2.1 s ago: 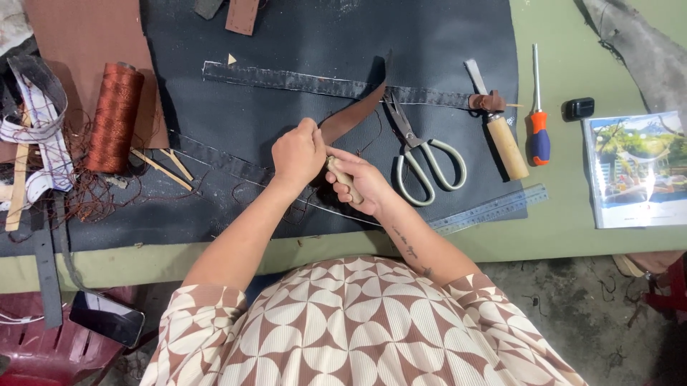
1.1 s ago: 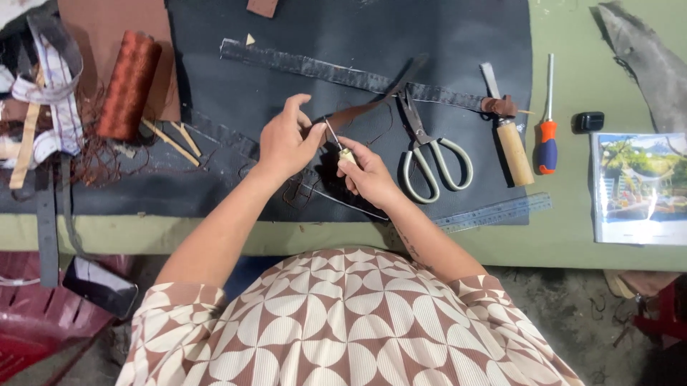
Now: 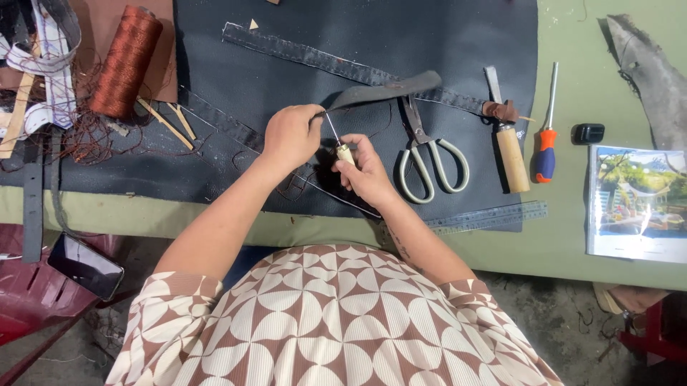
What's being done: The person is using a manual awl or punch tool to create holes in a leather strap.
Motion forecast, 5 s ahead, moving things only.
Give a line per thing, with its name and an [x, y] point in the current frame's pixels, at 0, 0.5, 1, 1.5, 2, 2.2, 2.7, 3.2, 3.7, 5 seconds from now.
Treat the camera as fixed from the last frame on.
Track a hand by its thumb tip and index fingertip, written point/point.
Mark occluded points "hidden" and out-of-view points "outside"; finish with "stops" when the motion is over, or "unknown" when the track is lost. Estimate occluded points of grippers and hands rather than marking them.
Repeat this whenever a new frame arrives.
brown leather strap: [350, 98] [353, 110] [355, 109] [358, 119] [354, 118] [353, 122] [359, 124] [365, 115] [357, 106] [357, 112]
wooden-handled stitching awl: [343, 152] [341, 148] [340, 144] [336, 147] [334, 144] [334, 144] [333, 144] [335, 147] [329, 148] [342, 148]
length of brown thread: [381, 126] [381, 128] [381, 129] [367, 140] [368, 140] [316, 118] hidden hidden hidden [330, 105]
left hand: [320, 119]/[322, 111] [321, 115]/[327, 106] [318, 112]/[325, 114] [317, 119]/[316, 119] [313, 123]/[310, 112] [301, 118]/[300, 102] [325, 113]/[317, 118] [327, 107]/[321, 118] [320, 112]/[314, 119] [317, 133]/[316, 128]
right hand: [340, 162]/[340, 140] [340, 157]/[340, 142] [345, 152]/[339, 135] [342, 154]/[334, 132] [337, 150]/[331, 126] [337, 149]/[332, 126] [333, 153]/[330, 131] [332, 151]/[331, 127] [329, 147]/[323, 133] [340, 153]/[336, 140]

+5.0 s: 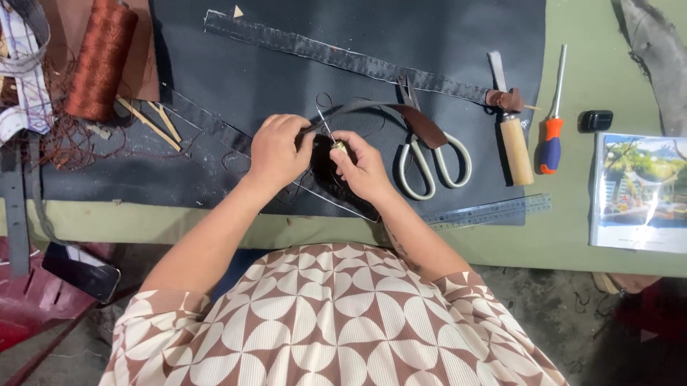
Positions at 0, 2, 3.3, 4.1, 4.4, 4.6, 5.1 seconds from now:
brown leather strap: [352, 107] [351, 106] [350, 123] [351, 126] [353, 125] [353, 124] [355, 117]
wooden-handled stitching awl: [337, 146] [338, 145] [341, 163] [342, 164] [343, 164] stops
length of brown thread: [323, 102] [287, 84] [266, 76] [265, 69] [270, 67] [271, 66] [272, 79]
left hand: [310, 131]/[309, 126] [250, 29]/[231, 12] [319, 135]/[322, 133] [320, 123]/[324, 126] [329, 124]/[331, 127] [327, 125]/[329, 126] [321, 121]/[319, 84]
right hand: [335, 151]/[331, 138] [338, 145]/[330, 136] [339, 160]/[328, 136] [337, 166]/[326, 141] [336, 166]/[326, 142] [338, 166]/[327, 145] [342, 161]/[332, 146]

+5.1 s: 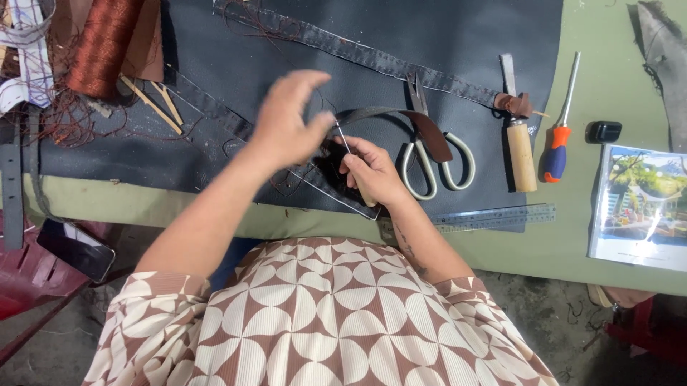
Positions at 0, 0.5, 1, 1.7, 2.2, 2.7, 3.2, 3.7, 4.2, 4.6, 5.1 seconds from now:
brown leather strap: [363, 113] [366, 131] [367, 126] [370, 137] [377, 140] [376, 137] [374, 136] [369, 123] [364, 115] [361, 108] [360, 105]
length of brown thread: [288, 54] [288, 54] [288, 54] [288, 54] [278, 72] [276, 74] [274, 71] [276, 71] [277, 72] [275, 70] [271, 69]
left hand: [328, 114]/[329, 76] [337, 129]/[348, 122] [334, 126]/[333, 144] [336, 123]/[342, 122] [332, 116]/[336, 122] [334, 117]/[336, 124] [335, 116]/[339, 125] [338, 123]/[340, 129] [329, 128]/[333, 119] [325, 125]/[331, 119] [332, 127]/[326, 106]
right hand: [346, 156]/[337, 140] [350, 157]/[339, 141] [349, 159]/[337, 144] [356, 160]/[345, 144] [347, 161]/[349, 138] [348, 165]/[347, 141] [348, 160]/[340, 141] [339, 169]/[338, 143] [345, 164]/[344, 145] [346, 168]/[350, 148] [355, 158]/[351, 141]

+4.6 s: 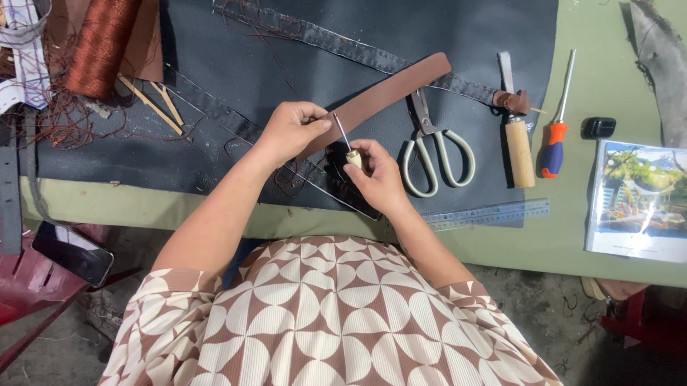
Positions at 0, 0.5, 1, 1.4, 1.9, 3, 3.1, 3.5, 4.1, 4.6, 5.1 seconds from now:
brown leather strap: [363, 106] [363, 103] [362, 106] [360, 108] [358, 105] [361, 111] [361, 111] [362, 109] [356, 107] [319, 77] [337, 108]
wooden-handled stitching awl: [352, 155] [356, 150] [353, 153] [350, 154] [349, 155] [413, 124] [447, 121] [621, 163] [544, 184] [551, 174] [358, 133]
length of brown thread: [281, 69] [280, 65] [284, 72] [283, 72] [283, 70] [375, 113] [397, 115] [466, 128] [396, 147] [477, 139] [477, 139]
left hand: [327, 123]/[333, 117] [335, 125]/[329, 104] [332, 122]/[330, 122] [326, 118]/[332, 121] [322, 115]/[328, 117] [326, 120]/[333, 121] [326, 121]/[334, 122] [324, 122]/[331, 131] [326, 121]/[333, 121] [278, 101]/[283, 102] [312, 154]/[325, 143]
right hand: [348, 166]/[352, 146] [358, 156]/[354, 139] [357, 156]/[349, 138] [353, 156]/[346, 139] [352, 159]/[344, 143] [418, 128]/[415, 104] [451, 122]/[453, 95] [634, 152]/[660, 127] [547, 193]/[551, 152] [531, 179]/[583, 139] [333, 154]/[349, 110]

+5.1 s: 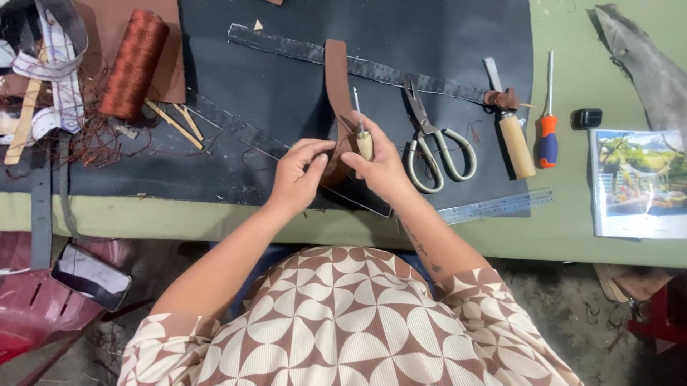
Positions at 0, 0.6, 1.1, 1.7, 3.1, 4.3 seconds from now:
brown leather strap: [342, 113] [318, 125] [302, 122] [307, 120] stops
wooden-handled stitching awl: [363, 134] [372, 139] [352, 139] [345, 147] [335, 148] [335, 145]
left hand: [323, 156]/[333, 145] [340, 150]/[342, 149] [309, 122]/[311, 116] [307, 119]/[314, 113] [309, 121]/[310, 114] [309, 118]/[309, 114]
right hand: [341, 155]/[353, 114] [362, 152]/[355, 119] [356, 141]/[344, 126] [348, 153]/[338, 134] [337, 152]/[328, 135] [338, 147]/[327, 129]

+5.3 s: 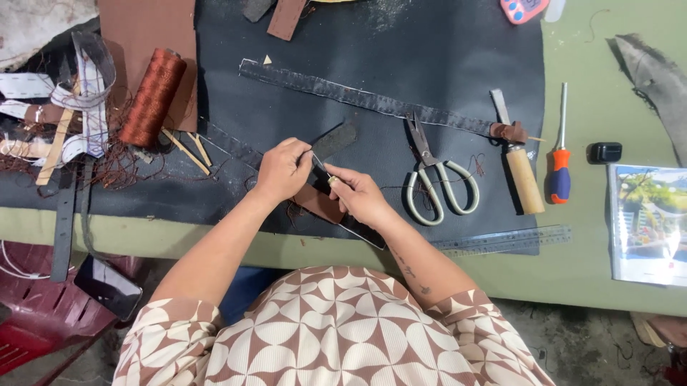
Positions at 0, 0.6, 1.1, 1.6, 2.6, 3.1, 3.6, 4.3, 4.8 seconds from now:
brown leather strap: [312, 153] [308, 146] [322, 144] [340, 141] [337, 138] [339, 136] [339, 142] [311, 152] [308, 152]
wooden-handled stitching awl: [332, 180] [329, 175] [335, 171] [346, 170] [344, 170] [349, 173] [348, 171] [344, 165] [342, 165]
left hand: [308, 150]/[311, 150] [303, 144]/[307, 140] [312, 139]/[310, 142] [328, 138]/[328, 142] [329, 136]/[326, 147] [331, 137]/[328, 146] [333, 139]/[331, 147] [350, 196]/[361, 176] [322, 160]/[331, 142]
right hand: [336, 182]/[326, 167] [332, 183]/[329, 167] [335, 180]/[329, 160] [347, 176]/[340, 156] [343, 177]/[340, 156] [350, 170]/[341, 154] [348, 173]/[342, 156] [347, 171]/[342, 152] [345, 171]/[339, 150]

